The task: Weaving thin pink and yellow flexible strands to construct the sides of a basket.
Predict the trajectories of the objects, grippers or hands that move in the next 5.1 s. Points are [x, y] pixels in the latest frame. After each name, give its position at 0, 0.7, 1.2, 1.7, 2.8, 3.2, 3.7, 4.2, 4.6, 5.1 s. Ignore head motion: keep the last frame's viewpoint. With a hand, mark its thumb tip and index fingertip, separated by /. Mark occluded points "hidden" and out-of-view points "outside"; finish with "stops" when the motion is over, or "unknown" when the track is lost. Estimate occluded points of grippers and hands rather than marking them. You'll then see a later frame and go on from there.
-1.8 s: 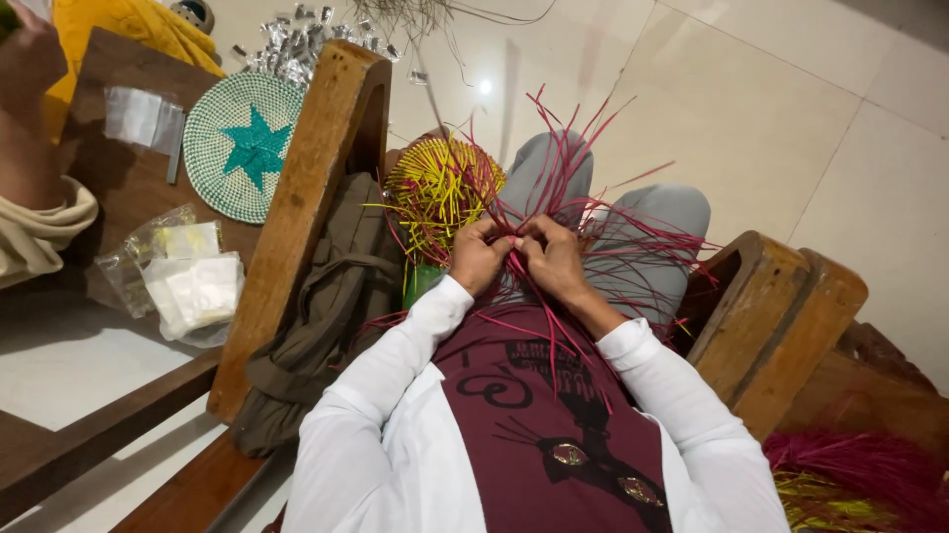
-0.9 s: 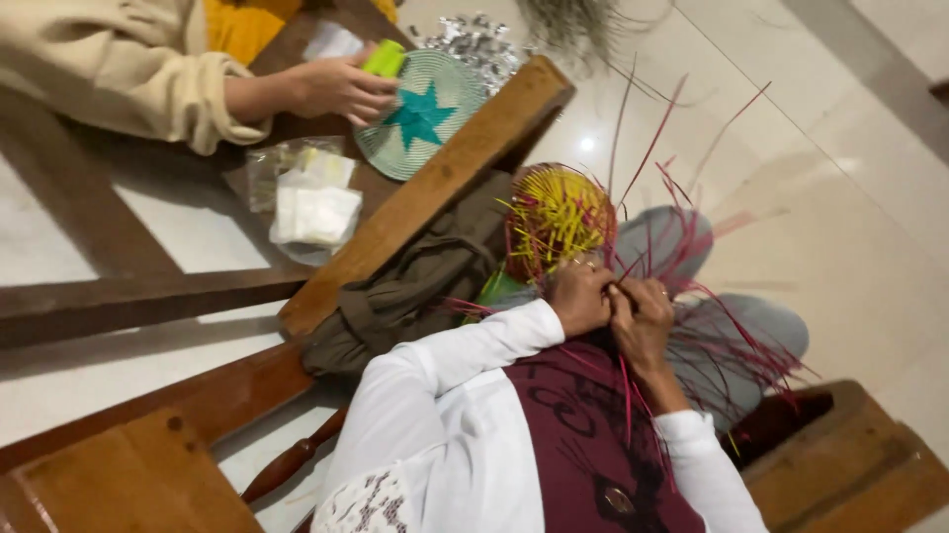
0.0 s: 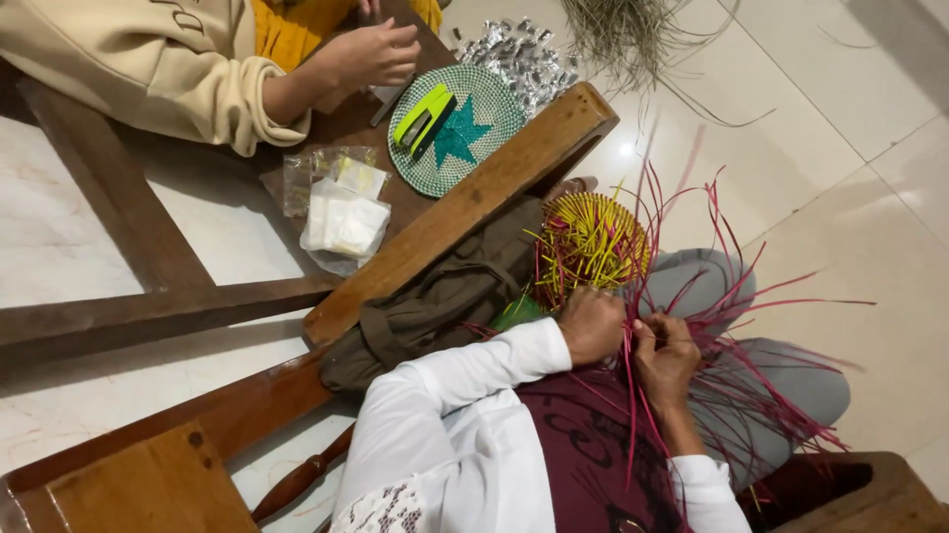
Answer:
pink strand basket weaving: [635, 329] [632, 322] [628, 317] [647, 325] [657, 341] [658, 334] [663, 332] [639, 331] stops
left hand: [618, 321]/[611, 315] [529, 228]/[527, 215] [521, 192]/[528, 176] [639, 333]/[630, 318] [658, 342]/[638, 332] [656, 340]/[632, 327] [649, 330]/[638, 324] [575, 257]/[568, 257] [537, 201]/[536, 198] [511, 183]/[509, 184]
right hand: [636, 324]/[647, 323] [637, 308]/[647, 307] [625, 307]/[645, 303] [633, 337]/[650, 325] [663, 342]/[663, 329] [663, 337]/[660, 327] [655, 335]/[656, 324] [642, 319]/[653, 319] stops

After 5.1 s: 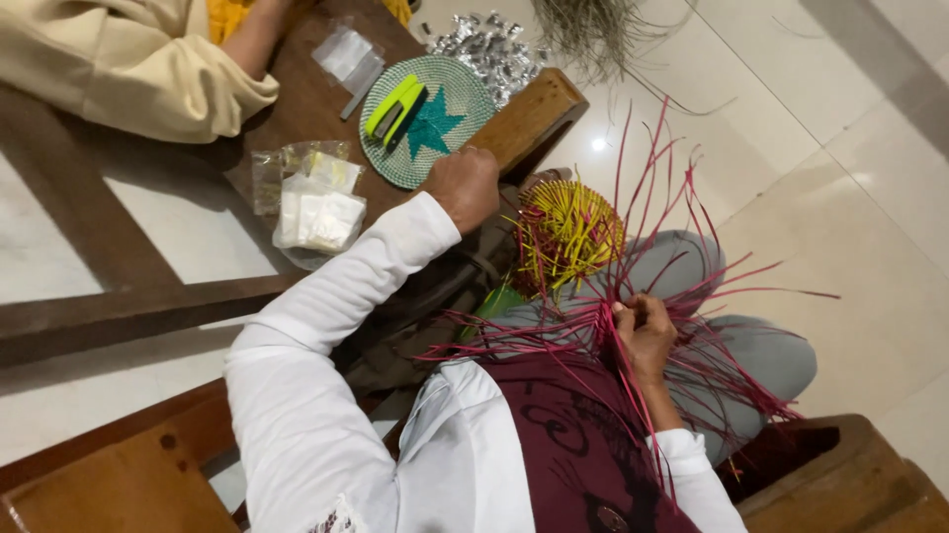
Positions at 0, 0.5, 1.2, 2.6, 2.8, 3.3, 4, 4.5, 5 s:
pink strand basket weaving: [611, 317] [614, 312] [610, 308] [602, 309] [598, 304] [593, 309] [600, 308] stops
left hand: [481, 175]/[478, 177] [567, 237]/[567, 232] [603, 293]/[596, 290] [591, 294]/[592, 297] [587, 292]/[587, 295] [587, 295]/[591, 302] [592, 298]/[597, 302] [589, 304]/[587, 307] [591, 309]/[598, 310]
right hand: [617, 306]/[628, 305] [619, 303]/[629, 302] [645, 293]/[645, 289] [575, 334]/[576, 334] [582, 328]/[582, 325] [596, 326]/[595, 327] [605, 310]/[602, 311] [604, 313]/[601, 306] [600, 307]/[604, 302]

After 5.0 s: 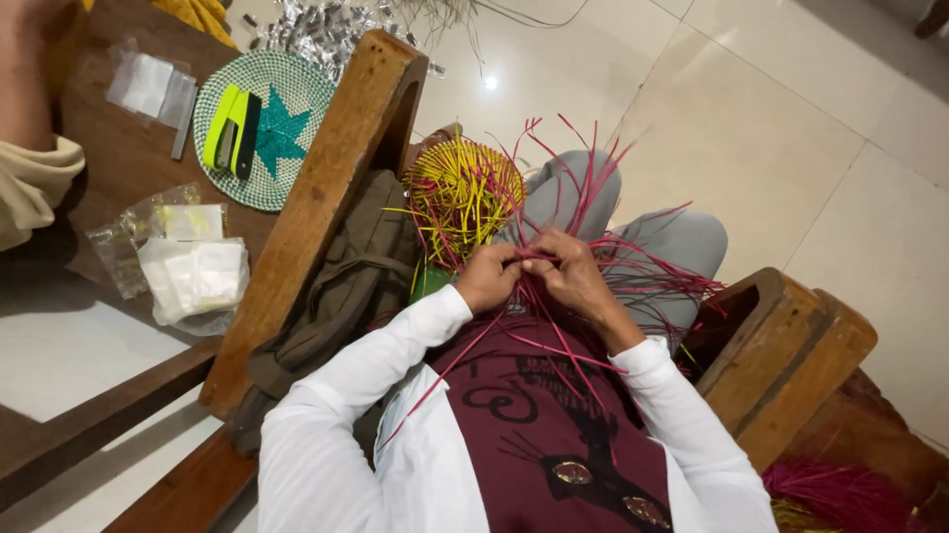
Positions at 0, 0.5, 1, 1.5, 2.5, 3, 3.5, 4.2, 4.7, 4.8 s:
right hand: [523, 264]/[524, 258] [516, 305]/[513, 301] [537, 274]/[540, 277] [530, 284]/[536, 285] [527, 267]/[528, 255] [519, 318]/[522, 315] [550, 282]/[544, 286] [543, 274]/[543, 279] [538, 269]/[536, 268] [576, 249]/[568, 247]

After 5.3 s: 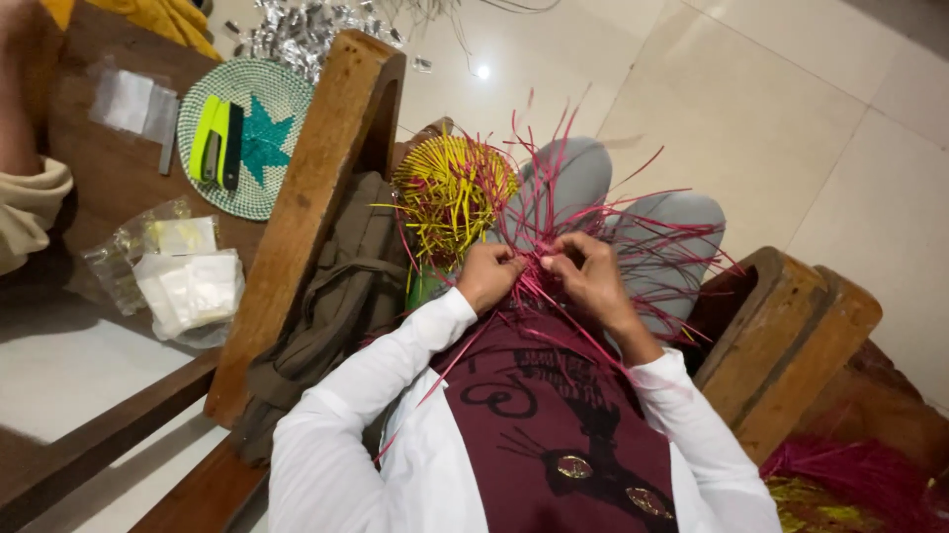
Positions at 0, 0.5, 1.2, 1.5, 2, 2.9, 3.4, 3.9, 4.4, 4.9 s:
pink strand basket weaving: [531, 264] [559, 245] [536, 256] [537, 261] [531, 257] [532, 268] [531, 265] [533, 262] [528, 263] [523, 267]
left hand: [521, 262]/[519, 267] [554, 242]/[554, 244] [529, 252]/[526, 258] [528, 254]/[526, 260] [529, 252]/[521, 247] [528, 255]/[521, 248] [527, 263]/[523, 248] [528, 263]/[516, 241] [530, 265]/[523, 251] [525, 218]/[513, 250]
right hand: [544, 261]/[553, 248] [581, 255]/[577, 258] [543, 263]/[542, 261] [572, 211]/[563, 214] [536, 254]/[534, 248] [546, 268]/[549, 272] [548, 255]/[545, 256] [551, 250]/[548, 234] [528, 264]/[528, 255] [520, 283]/[519, 260]

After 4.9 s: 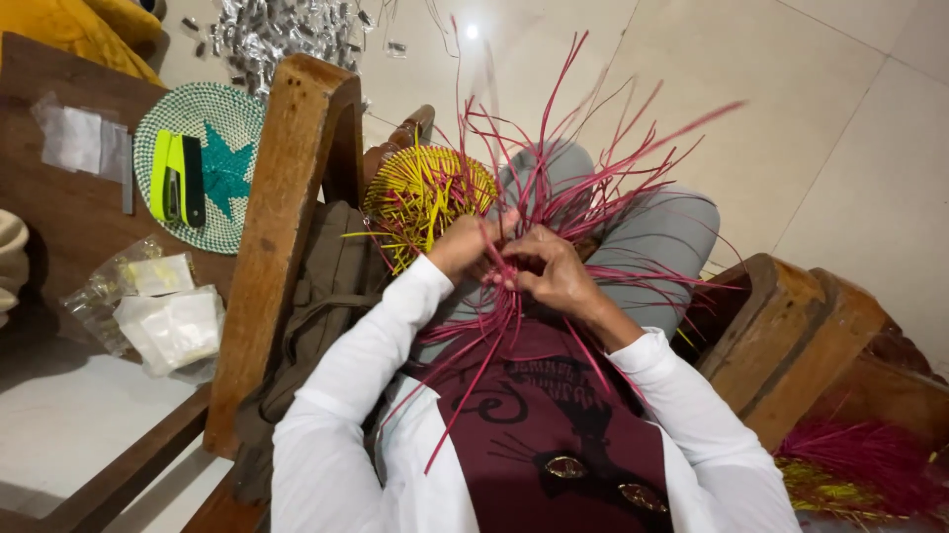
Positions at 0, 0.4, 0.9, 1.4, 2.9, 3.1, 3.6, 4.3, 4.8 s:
left hand: [510, 216]/[500, 248] [440, 129]/[460, 152] [510, 243]/[509, 240] [505, 263]/[492, 264] [501, 258]/[506, 263] [503, 259]/[507, 259] [508, 257]/[515, 254] stops
right hand: [508, 283]/[505, 259] [505, 283]/[498, 259] [510, 276]/[503, 261] [519, 268]/[521, 256] [511, 262]/[508, 250] [506, 260]/[508, 244] [515, 271]/[513, 268] [520, 256]/[524, 251] [537, 249]/[534, 253]

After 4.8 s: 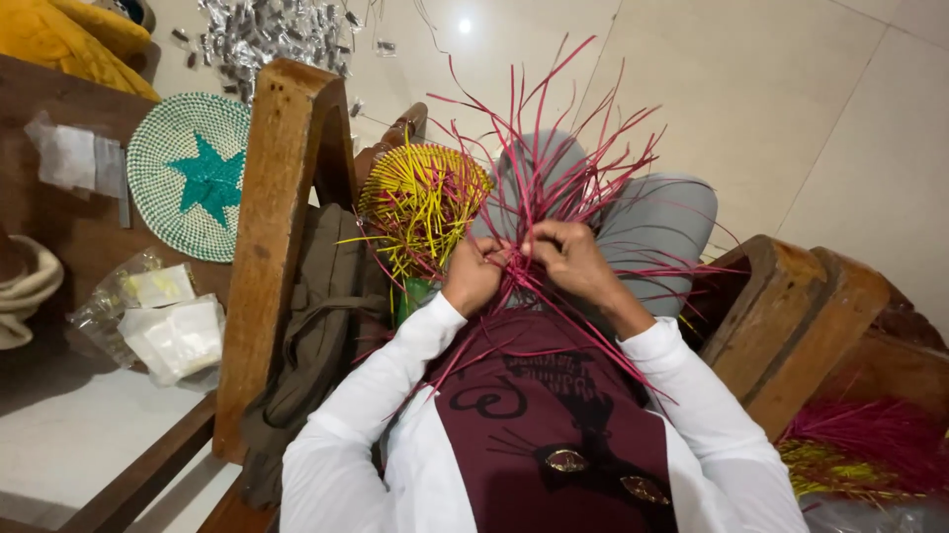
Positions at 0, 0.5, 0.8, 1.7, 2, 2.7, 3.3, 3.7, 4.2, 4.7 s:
pink strand basket weaving: [516, 258] [518, 269] [518, 270] [520, 273] [522, 271] [523, 264] [524, 264] [532, 267] [522, 260] [514, 257]
left hand: [505, 255]/[510, 260] [510, 261]/[510, 268] [508, 265]/[509, 269] [510, 264]/[514, 270] [515, 269]/[508, 272] [516, 252]/[515, 255] [518, 260]/[518, 254] [525, 251]/[512, 262] [520, 256]/[514, 254] [503, 248]/[496, 247]
right hand: [529, 252]/[526, 256] [526, 252]/[522, 256] [524, 236]/[515, 236] [533, 282]/[534, 282] [525, 254]/[518, 259] [524, 262]/[522, 253] [529, 263]/[519, 252] [476, 311]/[479, 311] [529, 272]/[527, 255] [520, 273]/[511, 252]

